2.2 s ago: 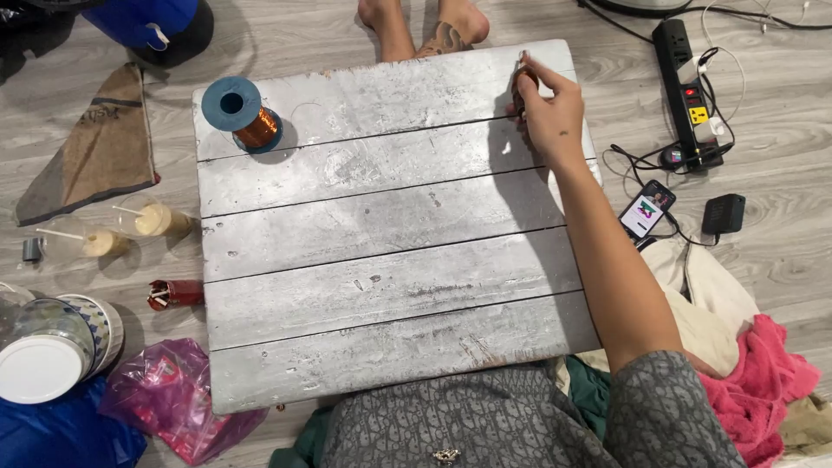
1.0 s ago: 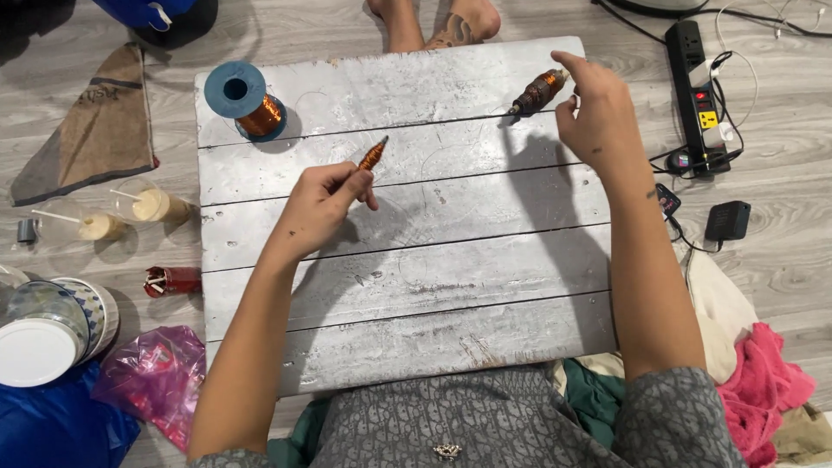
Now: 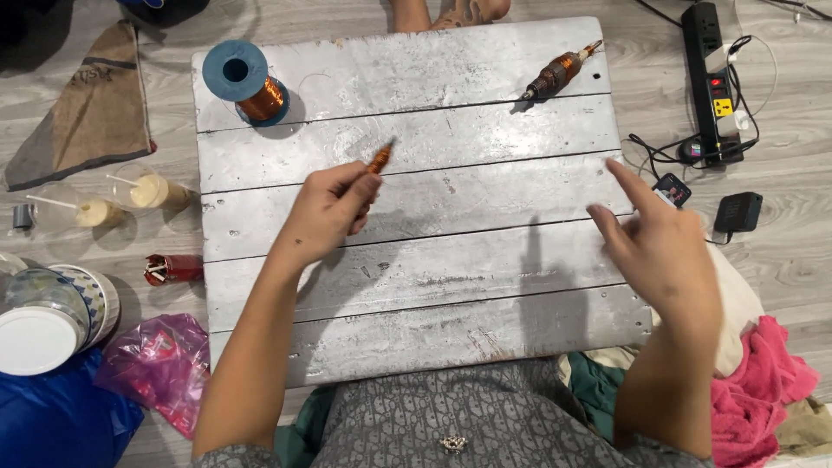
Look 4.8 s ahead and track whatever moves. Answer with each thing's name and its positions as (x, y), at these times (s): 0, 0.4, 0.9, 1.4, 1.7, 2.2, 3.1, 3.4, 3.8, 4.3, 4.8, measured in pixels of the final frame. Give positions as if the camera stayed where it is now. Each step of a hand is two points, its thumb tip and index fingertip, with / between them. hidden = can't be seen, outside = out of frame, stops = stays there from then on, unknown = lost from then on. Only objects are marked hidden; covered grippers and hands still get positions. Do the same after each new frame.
slim rod wound with copper wire: (380, 160) (427, 198) (439, 230) (456, 251) (421, 188) (441, 242) (443, 247) (412, 172) (428, 227) (435, 241) (437, 229)
left hand: (380, 172)/(372, 206) (421, 207)/(406, 229) (425, 242)/(413, 257) (428, 256)/(417, 280) (400, 216)/(405, 228) (409, 249)/(419, 266) (413, 246)/(424, 261) (396, 202)/(406, 219) (406, 237)/(416, 244) (408, 243)/(416, 253) (407, 232)/(424, 246)
right hand: (593, 210)/(593, 170) (431, 221)/(430, 221) (446, 225)/(439, 228) (441, 211)/(435, 214) (430, 224)/(423, 222) (432, 202)/(431, 202) (432, 207)/(431, 207) (431, 220)/(426, 219) (437, 216)/(434, 213) (441, 209)/(437, 206) (435, 202)/(434, 202)

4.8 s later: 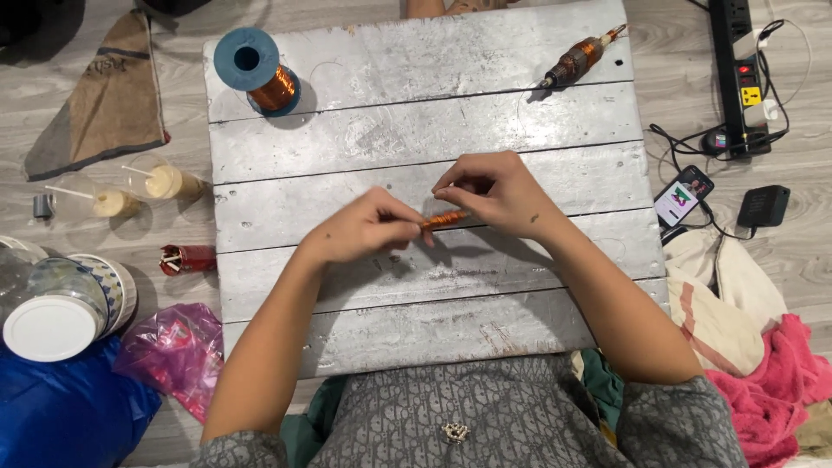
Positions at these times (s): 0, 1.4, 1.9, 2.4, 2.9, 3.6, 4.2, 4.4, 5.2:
slim rod wound with copper wire: (443, 220) (422, 185) (442, 247) (415, 162) (437, 202) (451, 237) (451, 249) (435, 213) (439, 180)
left hand: (412, 222)/(430, 236) (405, 206)/(414, 217) (412, 244)/(421, 262) (395, 190)/(403, 212) (426, 216)/(432, 229) (426, 241)/(429, 257) (424, 244)/(431, 262) (421, 222)/(420, 240) (416, 201)/(424, 216)
right hand: (442, 192)/(441, 191) (429, 214)/(427, 213) (431, 203)/(428, 203) (434, 210)/(429, 211) (441, 197)/(440, 197) (441, 204)/(438, 203) (447, 204)/(442, 203) (445, 208)/(442, 205) (447, 197)/(443, 197)

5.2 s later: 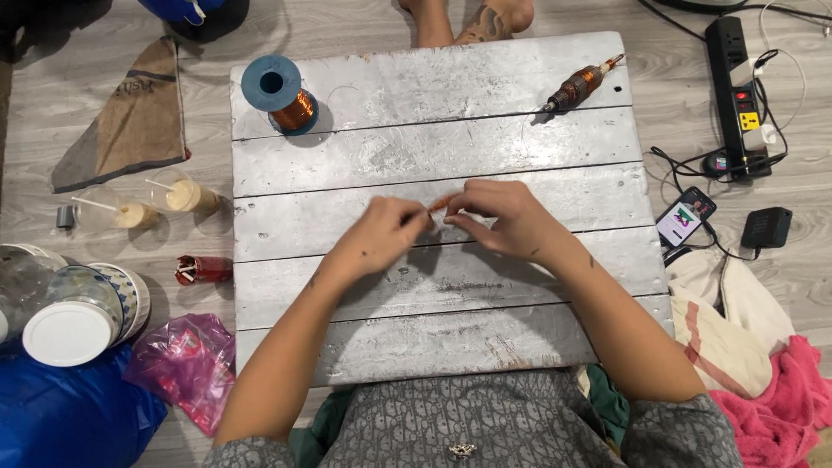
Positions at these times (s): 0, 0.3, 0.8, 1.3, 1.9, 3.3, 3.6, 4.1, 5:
slim rod wound with copper wire: (443, 202) (432, 185) (450, 229) (437, 193) (443, 206) (428, 168) (448, 236) (456, 234) (443, 180)
left hand: (422, 221)/(429, 235) (414, 207)/(428, 216) (428, 232)/(438, 243) (418, 207)/(425, 228) (428, 217)/(437, 236) (414, 188)/(421, 209) (427, 233)/(432, 252) (433, 234)/(441, 252) (425, 199)/(432, 220)
right hand: (451, 216)/(447, 216) (450, 220)/(442, 214) (454, 196)/(449, 195) (452, 209)/(446, 205) (456, 215)/(454, 215) (451, 213)/(449, 211) (462, 204)/(462, 201) (465, 200)/(462, 197) (465, 210)/(459, 209)

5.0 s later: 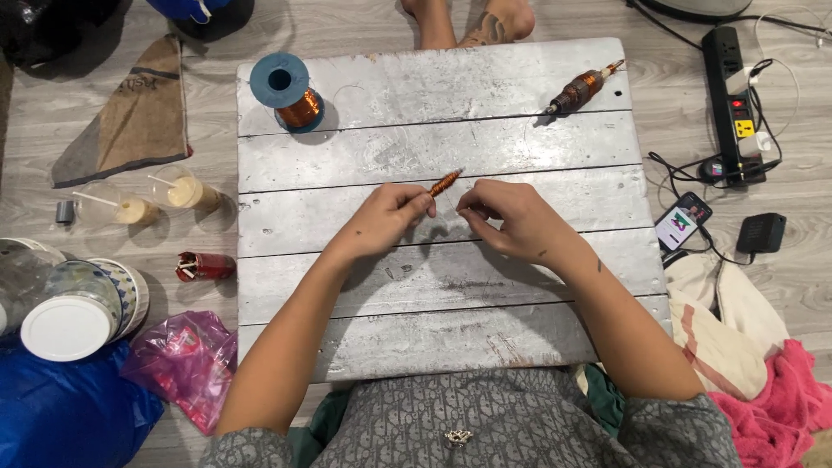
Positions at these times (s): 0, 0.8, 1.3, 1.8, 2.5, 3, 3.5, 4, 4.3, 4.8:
slim rod wound with copper wire: (445, 183) (440, 184) (441, 186) (443, 199) (438, 190) (440, 179) (455, 204) (436, 187) (440, 201) (438, 195)
left hand: (426, 202)/(433, 222) (421, 212)/(435, 225) (422, 202)/(428, 225) (426, 215)/(433, 233) (422, 210)/(424, 211) (420, 191)/(421, 192) (436, 207)/(431, 219) (416, 201)/(417, 209) (420, 209)/(426, 226) (416, 207)/(416, 217)
right hand: (466, 213)/(460, 211) (460, 213)/(458, 214) (452, 213)/(451, 210) (458, 216)/(456, 215) (456, 219)/(457, 215) (460, 209)/(459, 204) (460, 202)/(460, 199) (451, 225)/(450, 218) (457, 215)/(455, 207) (449, 219)/(440, 212)

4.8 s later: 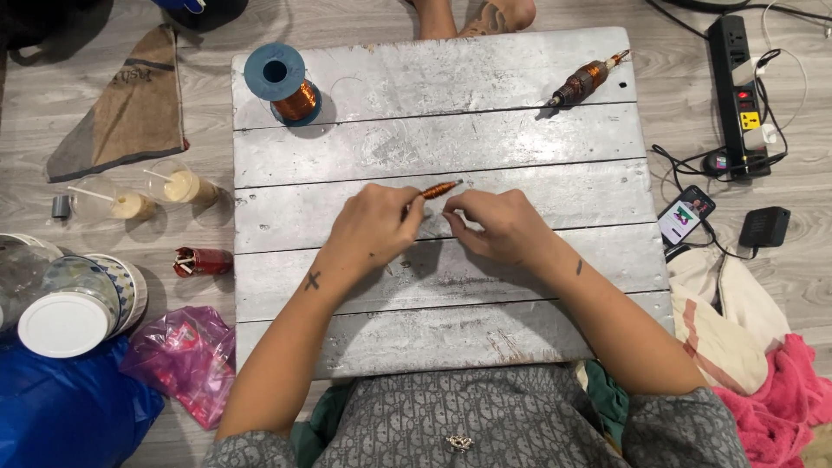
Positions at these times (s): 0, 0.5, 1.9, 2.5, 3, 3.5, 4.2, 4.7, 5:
slim rod wound with copper wire: (438, 190) (452, 227) (445, 190) (423, 218) (418, 189) (433, 133) (444, 179) (431, 157) (451, 207)
left hand: (416, 202)/(416, 212) (428, 223)/(424, 241) (428, 203)/(442, 194) (426, 222)/(434, 227) (416, 208)/(423, 200) (417, 149)/(422, 154) (422, 179)/(423, 187) (423, 169)/(425, 183) (437, 211)/(430, 210)
right hand: (449, 214)/(441, 208) (459, 201)/(456, 197) (446, 217)/(447, 213) (480, 190)/(482, 190) (453, 233)/(447, 231) (462, 166)/(460, 165) (447, 142)/(445, 139) (448, 179)/(451, 178) (451, 178)/(452, 175)

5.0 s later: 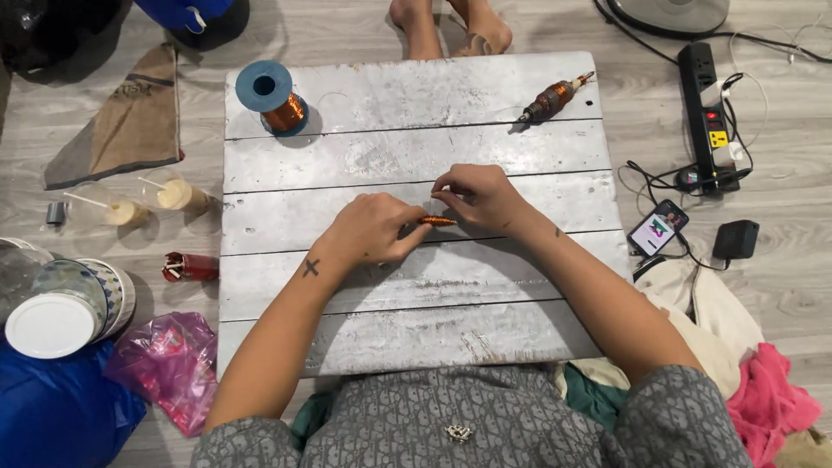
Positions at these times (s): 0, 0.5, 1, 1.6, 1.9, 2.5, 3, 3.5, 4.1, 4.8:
slim rod wound with copper wire: (437, 221) (433, 193) (423, 183) (422, 184) (428, 185) (420, 192) (427, 204) (429, 200) (430, 225) (432, 229)
left hand: (424, 224)/(417, 223) (418, 204)/(417, 210) (413, 197)/(413, 207) (413, 194)/(411, 211) (423, 195)/(423, 214) (409, 207)/(413, 218) (414, 216)/(416, 226) (423, 206)/(419, 231) (425, 236)/(423, 237) (428, 235)/(419, 242)
right hand: (437, 194)/(437, 191) (440, 203)/(440, 194) (436, 211)/(436, 206) (442, 208)/(439, 198) (434, 211)/(432, 211) (434, 228)/(432, 224) (433, 228)/(435, 222) (447, 225)/(438, 220) (443, 214)/(439, 212) (445, 209)/(444, 206)

